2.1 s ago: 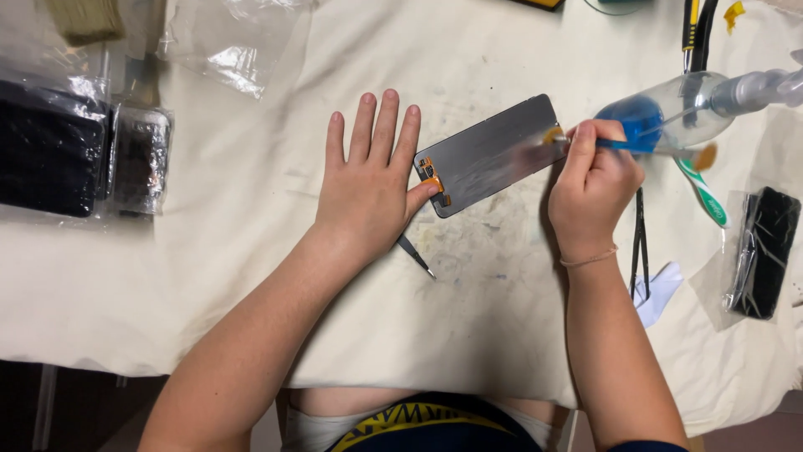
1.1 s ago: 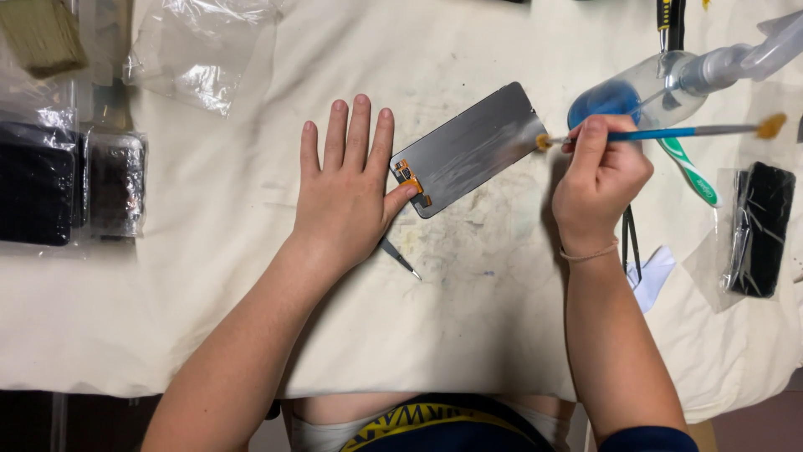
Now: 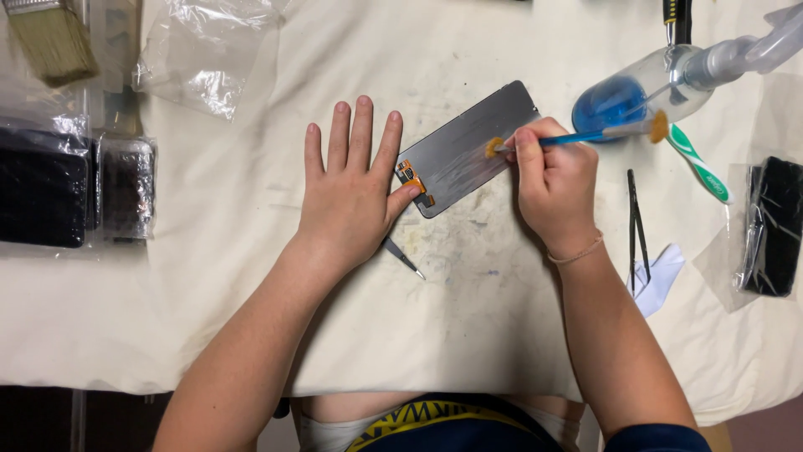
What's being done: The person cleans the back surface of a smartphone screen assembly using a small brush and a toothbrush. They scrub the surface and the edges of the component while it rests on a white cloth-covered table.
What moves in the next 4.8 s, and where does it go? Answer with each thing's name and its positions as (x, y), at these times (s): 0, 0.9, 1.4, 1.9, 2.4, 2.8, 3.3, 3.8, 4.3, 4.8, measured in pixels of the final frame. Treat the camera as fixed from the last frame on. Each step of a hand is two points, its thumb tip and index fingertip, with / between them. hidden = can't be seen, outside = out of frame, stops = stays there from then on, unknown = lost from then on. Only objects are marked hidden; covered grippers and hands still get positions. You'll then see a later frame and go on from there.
blue double-ended small brush: (577, 138) (551, 165) (504, 193) (498, 202) (502, 205) (521, 194) (589, 153) (566, 164) (521, 126) (482, 157)
right hand: (527, 131)/(511, 150) (506, 142)/(490, 153) (461, 166)/(447, 176) (461, 175)/(448, 189) (458, 183)/(446, 207) (479, 183)/(469, 207) (544, 141)/(525, 161) (515, 157)/(497, 181) (476, 112)/(460, 132) (441, 143)/(428, 161)

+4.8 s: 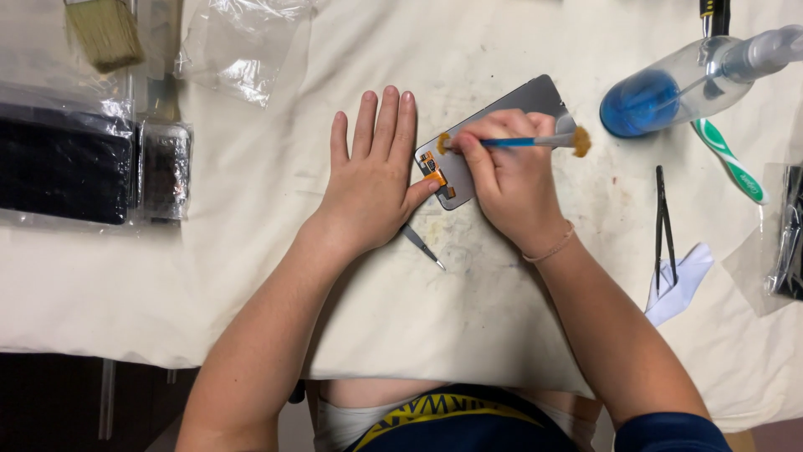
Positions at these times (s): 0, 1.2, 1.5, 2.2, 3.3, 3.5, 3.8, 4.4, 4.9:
blue double-ended small brush: (513, 142) (534, 222) (534, 211) (616, 256) stops
green and white toothbrush: (720, 146) (720, 146) (720, 146) (720, 146) (709, 156) (790, 162) (633, 195) (503, 195) (489, 210)
left hand: (441, 180)/(407, 101) (438, 182)/(414, 106) (437, 179)/(413, 106) (433, 176)/(411, 107) (437, 177)/(413, 107) (436, 175)/(412, 106) (437, 177)/(412, 107) (437, 177)/(419, 106) (434, 178)/(424, 111)
right hand: (467, 132)/(454, 150) (489, 197)/(480, 212) (489, 193)/(479, 208) (681, 224)/(705, 223) (708, 164)/(711, 162) (788, 190)/(797, 181) (629, 225)/(637, 195) (512, 212)/(482, 176) (474, 212)/(461, 202)

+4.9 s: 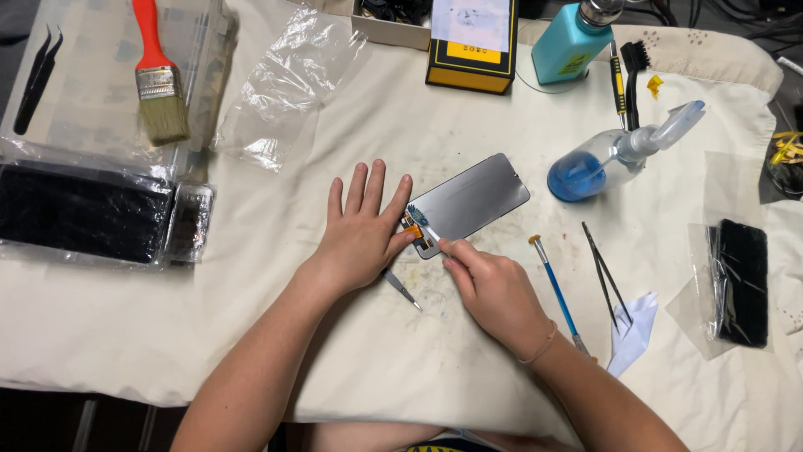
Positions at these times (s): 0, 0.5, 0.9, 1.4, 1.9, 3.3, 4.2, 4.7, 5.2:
green and white toothbrush: (459, 259) (461, 259) (532, 209) (479, 246) (459, 256) (466, 259) (504, 235) (472, 266) (471, 281)
right hand: (446, 260)/(436, 252) (451, 255)/(445, 256) (523, 207)/(519, 202) (468, 250)/(458, 243) (461, 265)/(434, 230) (470, 272)/(443, 237) (503, 246)/(484, 210) (473, 274)/(451, 244) (470, 295)/(444, 257)

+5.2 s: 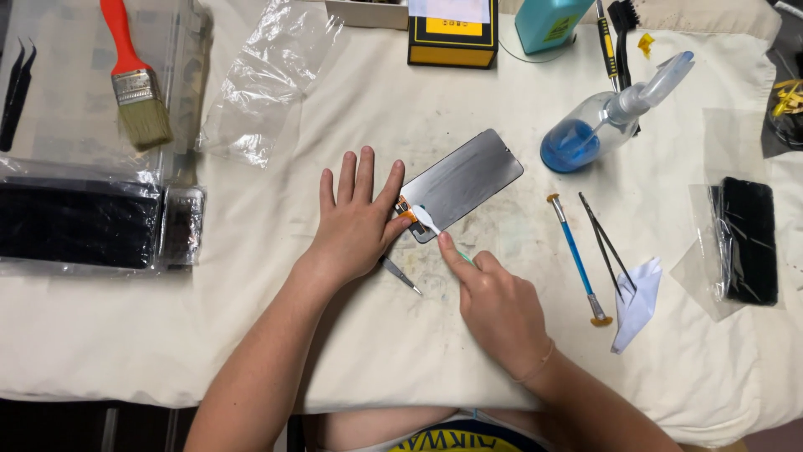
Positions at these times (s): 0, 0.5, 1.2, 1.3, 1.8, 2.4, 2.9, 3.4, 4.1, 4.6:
green and white toothbrush: (467, 261) (478, 280) (501, 270) (530, 247) (538, 229) (543, 221) (495, 253) (512, 233) (468, 267) (495, 247)
right hand: (468, 276)/(439, 240) (483, 297)/(460, 262) (502, 288)/(482, 247) (533, 260)/(514, 224) (536, 234)/(523, 201) (541, 230)/(527, 195) (495, 262)/(472, 231) (510, 237)/(493, 210) (470, 283)/(446, 245) (491, 251)/(476, 223)

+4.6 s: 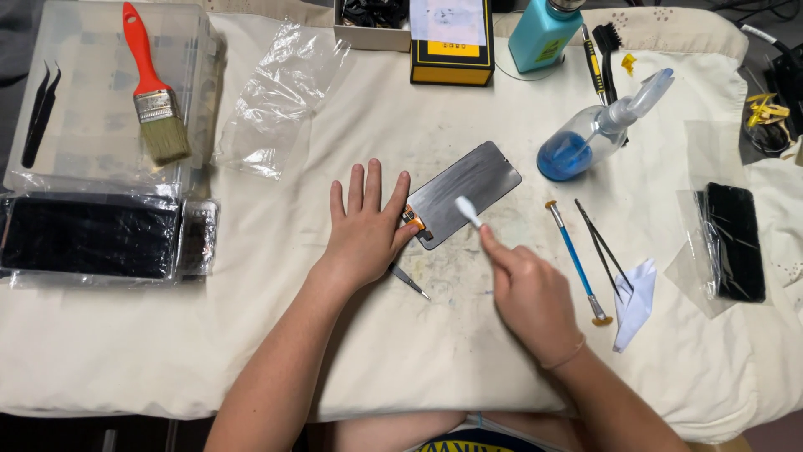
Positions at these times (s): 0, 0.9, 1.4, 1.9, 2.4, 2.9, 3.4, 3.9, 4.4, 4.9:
green and white toothbrush: (502, 252) (482, 265) (500, 251) (533, 212) (509, 197) (523, 204) (521, 222) (500, 264) (477, 235) (471, 248)
right hand: (499, 257)/(482, 230) (486, 279)/(463, 242) (499, 261)/(478, 229) (529, 215)/(514, 185) (505, 202)/(490, 170) (522, 211)/(504, 179) (522, 228)/(505, 195) (498, 276)/(477, 240) (469, 241)/(450, 213) (468, 255)/(442, 223)

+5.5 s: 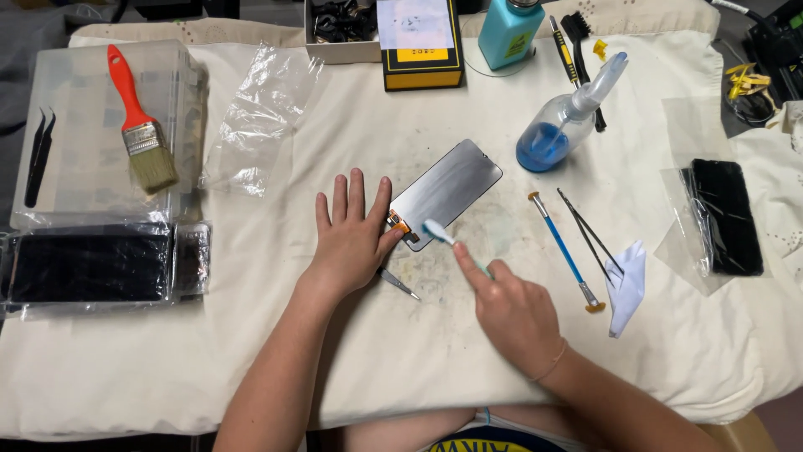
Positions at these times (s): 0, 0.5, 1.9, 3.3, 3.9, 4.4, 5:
smartphone screen assembly with orange flex cable: (444, 195) (444, 195) (444, 195) (443, 194) (443, 187) (441, 179) (445, 178)
green and white toothbrush: (478, 269) (584, 245) (617, 191) stops
left hand: (401, 228)/(385, 182) (363, 211)/(368, 181) (410, 229)/(383, 204) (401, 215)/(383, 201) (422, 247)/(381, 200) (393, 202)/(397, 181) (402, 208)/(399, 182)
right hand: (490, 285)/(457, 246) (580, 264)/(569, 216) (437, 247)/(438, 241) (473, 214)/(457, 185) (468, 209)/(463, 177) (458, 212)/(477, 165) (401, 260)/(391, 227)

